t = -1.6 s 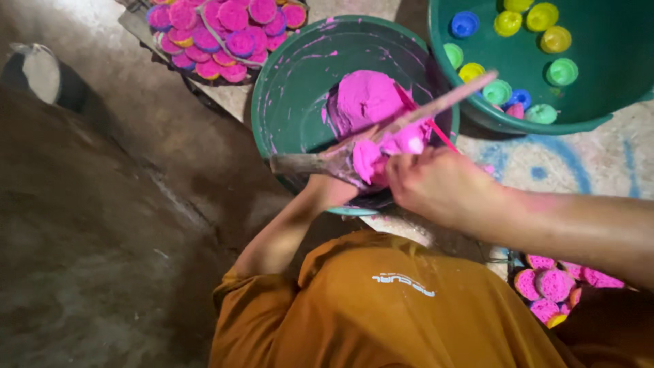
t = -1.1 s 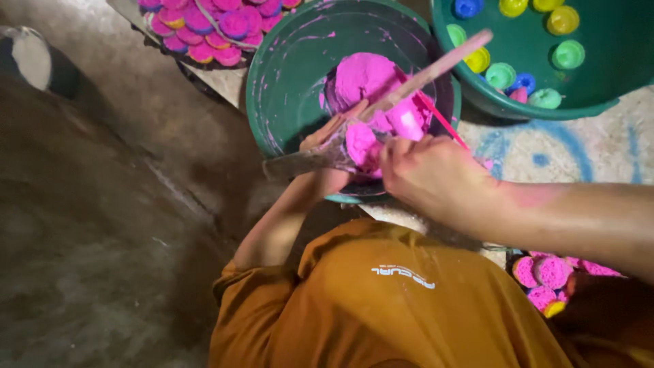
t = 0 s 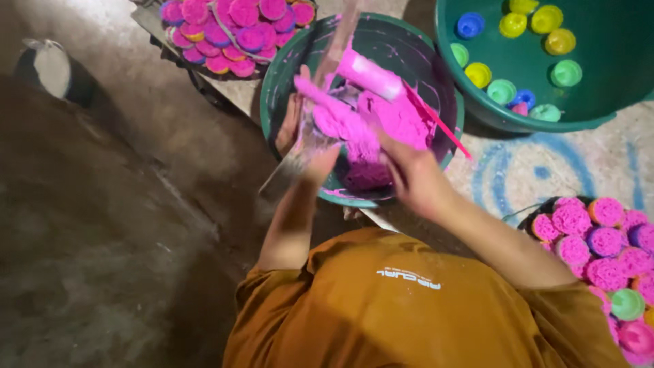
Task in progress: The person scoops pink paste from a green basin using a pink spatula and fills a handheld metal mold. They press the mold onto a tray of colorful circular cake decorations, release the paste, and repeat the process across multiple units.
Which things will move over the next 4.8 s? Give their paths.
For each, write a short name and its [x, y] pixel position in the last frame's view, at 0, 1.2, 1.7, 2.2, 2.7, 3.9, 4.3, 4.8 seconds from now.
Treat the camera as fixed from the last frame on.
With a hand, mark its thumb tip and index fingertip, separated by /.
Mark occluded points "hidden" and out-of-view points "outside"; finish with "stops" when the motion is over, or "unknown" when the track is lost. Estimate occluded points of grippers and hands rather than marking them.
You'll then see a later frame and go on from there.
wooden lever press with brass nozzle: [319, 114] [542, 209] outside outside outside outside outside outside
pink paste-coated spatula: [342, 114] [401, 161] stops
left hand: [334, 114]/[314, 88] [471, 239]/[480, 236] outside outside [620, 364]/[642, 319] outside outside outside
right hand: [387, 160]/[376, 131] outside outside outside outside outside outside outside

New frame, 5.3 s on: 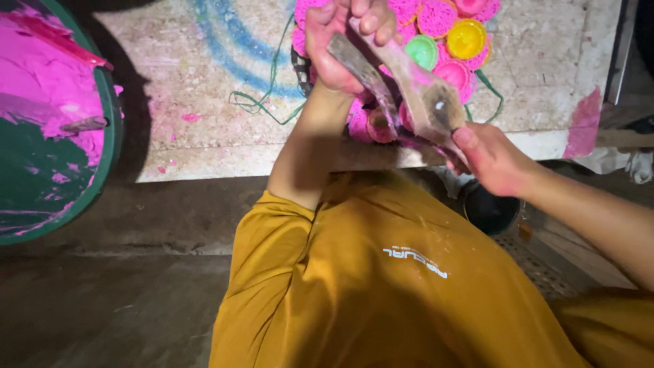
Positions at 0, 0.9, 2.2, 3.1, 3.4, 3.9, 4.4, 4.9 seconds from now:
wooden lever press with brass nozzle: [409, 97] [417, 87] [452, 52] [448, 39] [448, 29] [456, 19] [468, 13] [514, 25]
left hand: [327, 6]/[356, 15] [350, 27]/[387, 60] outside outside outside outside [409, 29]/[414, 14] [391, 71]/[416, 44]
right hand: [465, 131]/[453, 159] [479, 133]/[463, 145] [500, 84]/[495, 114] [489, 71]/[486, 97] [494, 61]/[490, 89] [503, 66]/[496, 88] [512, 65]/[492, 88] [544, 74]/[504, 89]

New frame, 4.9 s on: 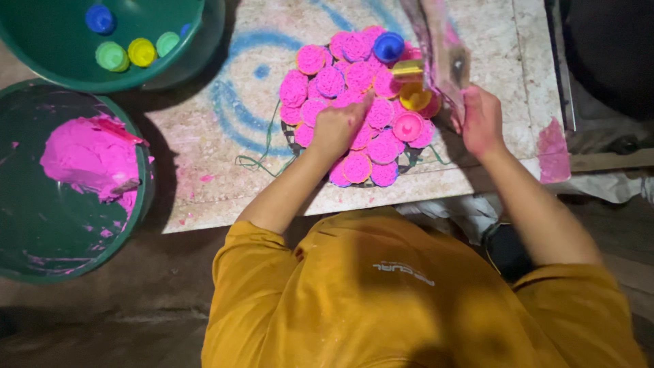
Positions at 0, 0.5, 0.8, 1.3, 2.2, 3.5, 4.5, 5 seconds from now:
wooden lever press with brass nozzle: [437, 59] [465, 76] [339, 269] outside outside outside outside outside
pink paste-coated spatula: [124, 187] [124, 187] [124, 187] [124, 187] [61, 206] [85, 206] outside [33, 245]
left hand: [358, 116]/[370, 91] [360, 118]/[369, 84] [361, 242]/[373, 223] outside outside outside outside outside
right hand: [473, 89]/[455, 108] [486, 140]/[466, 131] [403, 278]/[409, 233] outside/[212, 346] outside outside outside outside

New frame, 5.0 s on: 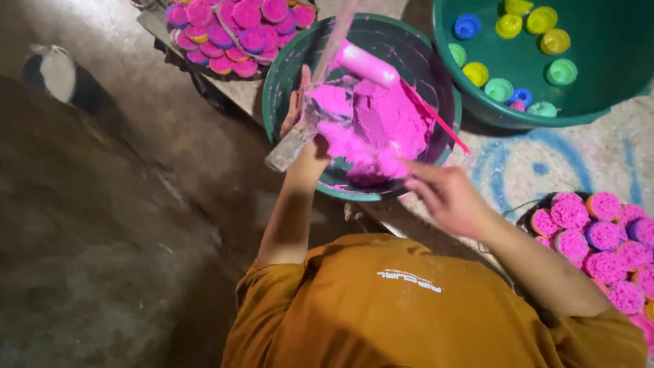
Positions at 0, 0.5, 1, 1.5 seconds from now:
wooden lever press with brass nozzle: [325, 97] [334, 114] [345, 138] [353, 140]
pink paste-coated spatula: [366, 153] [380, 135] [379, 152] [378, 154]
left hand: [345, 110]/[326, 69] [338, 115]/[306, 61] [347, 134]/[346, 111] [340, 120]/[349, 111]
right hand: [415, 179]/[405, 157] [426, 164]/[414, 142] [448, 173]/[421, 148] [427, 167]/[415, 149]

